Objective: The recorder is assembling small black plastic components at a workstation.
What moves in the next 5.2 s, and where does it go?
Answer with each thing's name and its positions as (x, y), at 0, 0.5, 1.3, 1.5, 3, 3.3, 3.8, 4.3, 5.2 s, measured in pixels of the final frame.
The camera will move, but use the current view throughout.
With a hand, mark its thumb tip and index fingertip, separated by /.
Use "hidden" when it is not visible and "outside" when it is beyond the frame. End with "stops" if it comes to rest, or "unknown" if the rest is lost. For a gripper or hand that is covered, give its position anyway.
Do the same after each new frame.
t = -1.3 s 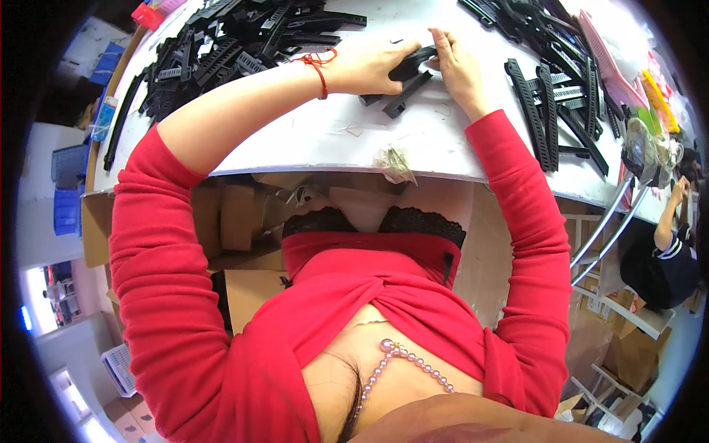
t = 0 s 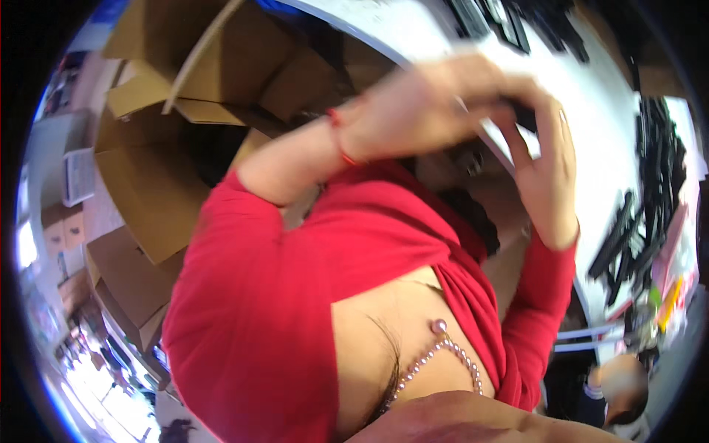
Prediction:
black slotted plastic strip: hidden hidden hidden hidden (615, 152) (605, 145) (608, 138) (605, 116) (603, 118)
black slotted plastic strip: hidden hidden hidden hidden (618, 149) (603, 133) (604, 125) (610, 112) (590, 77)
left hand: (502, 124)/(528, 88) outside (567, 104)/(583, 86) (562, 98)/(577, 78) (594, 141)/(605, 140) (597, 113)/(608, 104) (595, 116)/(597, 110) (600, 82)/(587, 88) (596, 43)/(596, 44)
right hand: (502, 123)/(510, 83) (578, 172)/(586, 149) (619, 66)/(639, 66) (602, 32)/(629, 30) (613, 147)/(618, 152) (600, 143)/(607, 137) (615, 127)/(609, 121) (605, 126)/(605, 108) (608, 132)/(609, 116)

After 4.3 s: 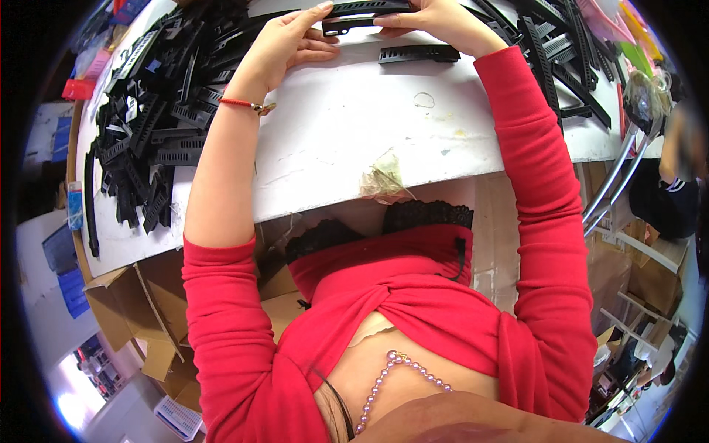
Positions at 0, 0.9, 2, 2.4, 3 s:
black slotted plastic strip: (357, 23) (361, 27) (374, 34) (370, 43) (370, 43)
black slotted plastic strip: (366, 7) (319, 14) outside (366, 3) (133, 37)
left hand: (322, 8)/(330, 25) outside (356, 44)/(348, 33) (341, 11)/outside (144, 28)/(128, 27)
right hand: (377, 23)/(361, 9) (387, 21)/(373, 7) outside outside (426, 62)/(422, 43)

